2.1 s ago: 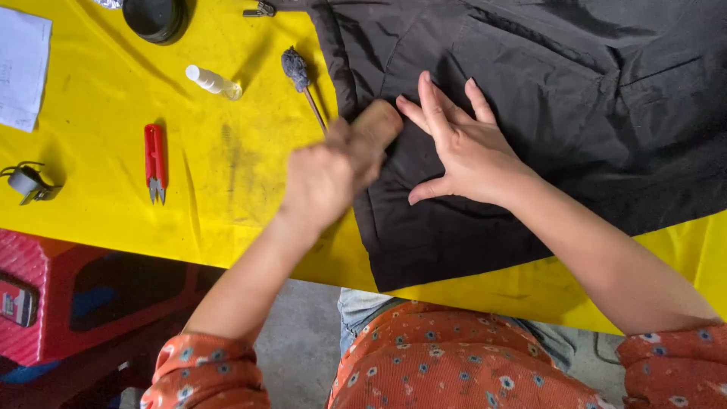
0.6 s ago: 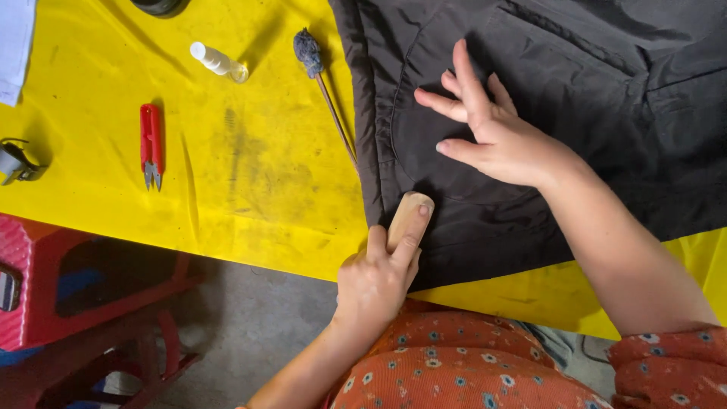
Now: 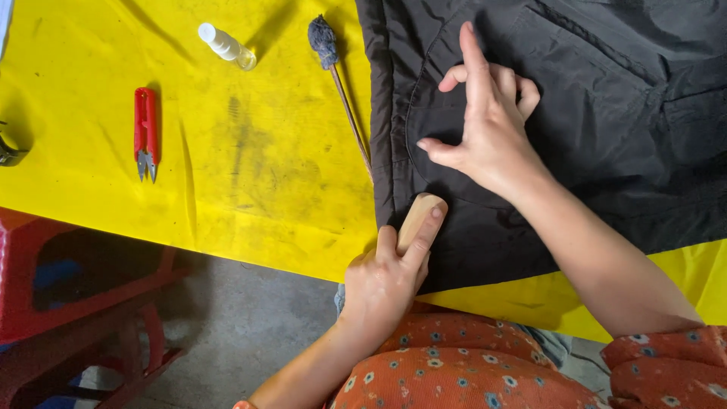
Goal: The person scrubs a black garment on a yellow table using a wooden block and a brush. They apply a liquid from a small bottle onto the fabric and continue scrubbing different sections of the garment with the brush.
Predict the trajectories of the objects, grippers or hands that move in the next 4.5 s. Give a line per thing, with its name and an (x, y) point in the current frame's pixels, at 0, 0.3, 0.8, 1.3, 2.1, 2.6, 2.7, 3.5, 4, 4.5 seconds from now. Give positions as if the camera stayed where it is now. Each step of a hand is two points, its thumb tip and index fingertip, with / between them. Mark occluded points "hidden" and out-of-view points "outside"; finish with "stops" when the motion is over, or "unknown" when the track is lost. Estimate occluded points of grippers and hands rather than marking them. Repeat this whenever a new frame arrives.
wooden scrub brush: (419, 228) (419, 229) (422, 229) (421, 228) (421, 227) (420, 228) (420, 228) (454, 213) (415, 137) (470, 186)
left hand: (415, 240)/(440, 212) (413, 243)/(442, 212) (418, 243)/(443, 211) (415, 245)/(441, 211) (411, 244)/(441, 210) (412, 243)/(441, 210) (413, 246)/(441, 211) (469, 246)/(480, 198) (421, 147)/(439, 104) (470, 193)/(457, 199)
right hand: (422, 150)/(468, 32) (422, 149)/(470, 33) (440, 153)/(460, 49) (418, 138)/(456, 48) (431, 154)/(456, 53) (430, 143)/(460, 53) (425, 159)/(457, 59) (498, 97)/(516, 41) (496, 104)/(519, 38) (553, 107)/(476, 71)

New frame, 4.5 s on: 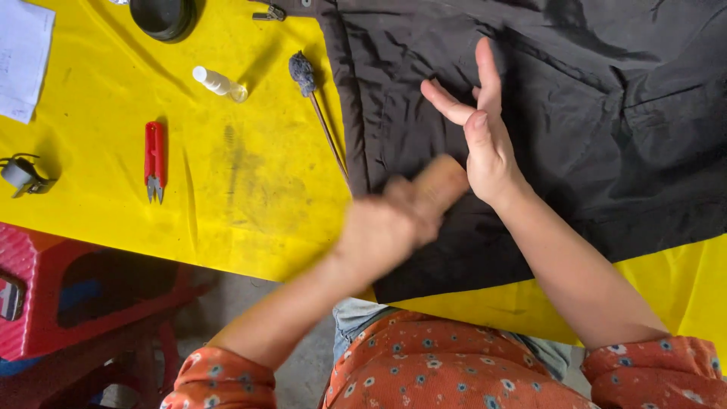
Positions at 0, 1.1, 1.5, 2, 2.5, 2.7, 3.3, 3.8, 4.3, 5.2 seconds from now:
wooden scrub brush: (432, 193) (228, 150) (258, 133) hidden hidden hidden hidden (177, 148) (193, 158) (193, 158)
stick with blue cloth-wrapped tip: (320, 116) (320, 116) (320, 116) (320, 116) (320, 116) (320, 116) (320, 116) (320, 116) (290, 139) (327, 137)
left hand: (432, 200)/(421, 205) (206, 166)/(246, 136) (239, 141)/(251, 62) (451, 116)/(427, 121) (450, 78)/(420, 78) (412, 84)/(380, 79) (408, 23)/(379, 17) (202, 149)/(161, 122) (314, 173)/(318, 169) (322, 160)/(337, 119)
right hand: (480, 117)/(427, 90) (477, 97)/(477, 66) (415, 201)/(433, 124) (410, 210)/(474, 105) (410, 215)/(484, 112) (409, 216)/(487, 115) (408, 214)/(486, 113) (409, 212)/(479, 109) (513, 137)/(546, 93) (552, 126)/(542, 102)

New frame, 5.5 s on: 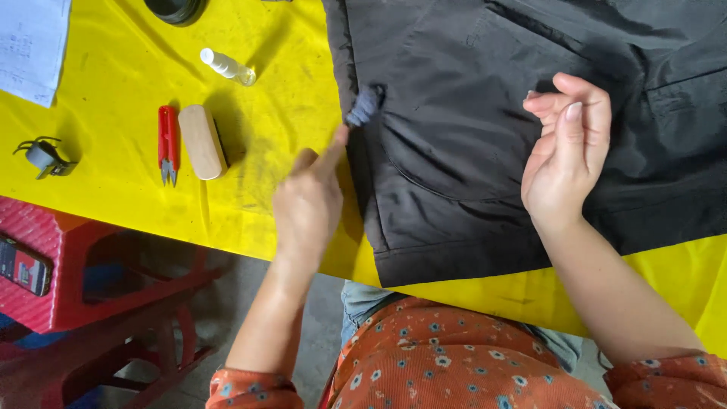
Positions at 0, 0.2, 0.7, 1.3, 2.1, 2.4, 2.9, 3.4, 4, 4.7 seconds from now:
stick with blue cloth-wrapped tip: (334, 152) (339, 138) (399, 219) (423, 240) (450, 246) (340, 184) (317, 191) (393, 229) (382, 202) (393, 200)
left hand: (322, 170)/(341, 130) (330, 164)/(340, 121) (429, 251)/(422, 237) (436, 254)/(443, 239) (453, 255)/(459, 236) (340, 199)/(360, 186) (309, 204)/(328, 185) (408, 240)/(407, 239) (394, 209)/(395, 212) (408, 209)/(409, 213)
right hand: (576, 107)/(561, 84) (585, 106)/(564, 82) (669, 77)/(630, 62) (651, 73)/(614, 68) (648, 74)/(608, 72) (647, 75)/(610, 70) (596, 64)/(582, 67) (377, 101)/outside (374, 95)/outside (371, 86)/outside

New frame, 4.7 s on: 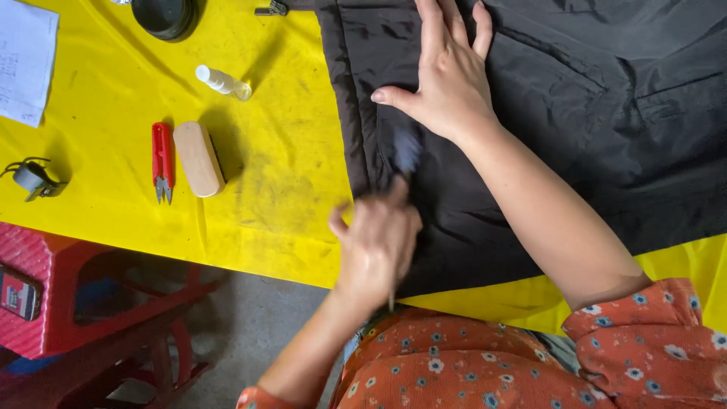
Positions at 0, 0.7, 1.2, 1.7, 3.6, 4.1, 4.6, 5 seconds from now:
stick with blue cloth-wrapped tip: (399, 209) (415, 259) (388, 184) (396, 185) (285, 173) (365, 208) (334, 179) (357, 174)
left hand: (414, 218)/(415, 222) (432, 269)/(427, 275) (404, 190)/(400, 198) (413, 190)/(407, 195) (231, 185)/(269, 184) (346, 222)/(370, 215) (320, 189)/(347, 180) (365, 177)/(373, 168)

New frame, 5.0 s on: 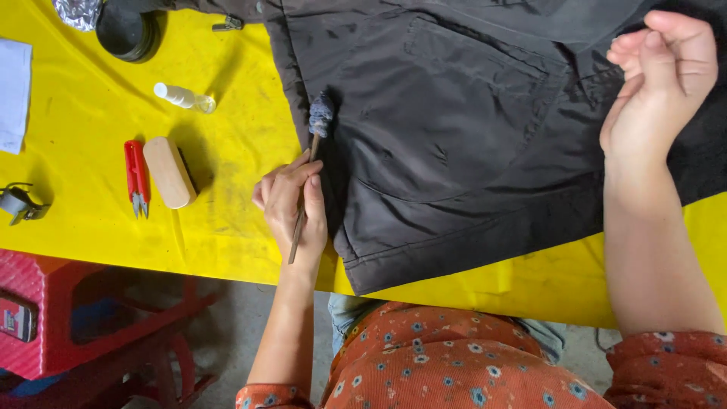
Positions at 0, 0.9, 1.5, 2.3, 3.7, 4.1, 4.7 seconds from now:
stick with blue cloth-wrapped tip: (308, 175) (341, 214) (335, 229) (328, 223) (298, 303) (339, 316) (262, 292)
left hand: (315, 177)/(324, 168) (349, 218)/(355, 203) (341, 229)/(350, 214) (338, 225)/(343, 206) (298, 320)/(315, 304) (351, 344)/(357, 322) (185, 321)/(250, 307)
right hand: (651, 33)/(652, 24) (643, 38)/(630, 61) (616, 42)/(606, 39) (592, 53)/(589, 43) unknown

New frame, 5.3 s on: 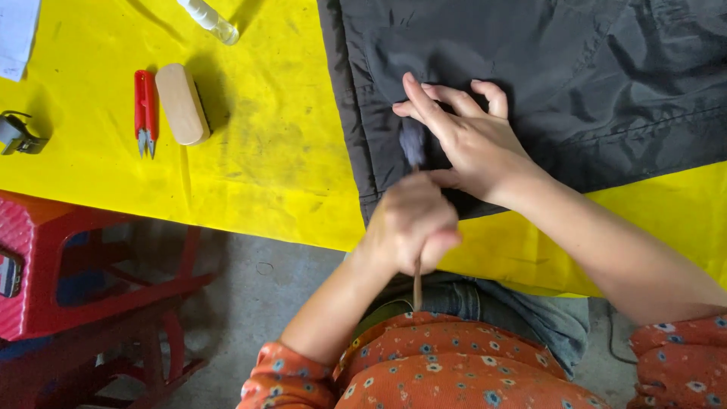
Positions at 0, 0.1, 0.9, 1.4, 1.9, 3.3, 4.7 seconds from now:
stick with blue cloth-wrapped tip: (416, 210) (416, 191) (417, 189) (422, 187) (390, 184) (266, 152) (340, 78)
left hand: (453, 237)/(445, 234) (453, 200)/(446, 203) (446, 200)/(441, 205) (466, 188)/(452, 198) (418, 192)/(415, 203) (193, 137)/(242, 163) outside/(314, 41)
right hand: (409, 182)/(409, 79) (444, 149)/(415, 72) (439, 160)/(414, 73) (433, 146)/(416, 72) (415, 186)/(414, 72) (412, 192)/(418, 70) (410, 190)/(427, 68)

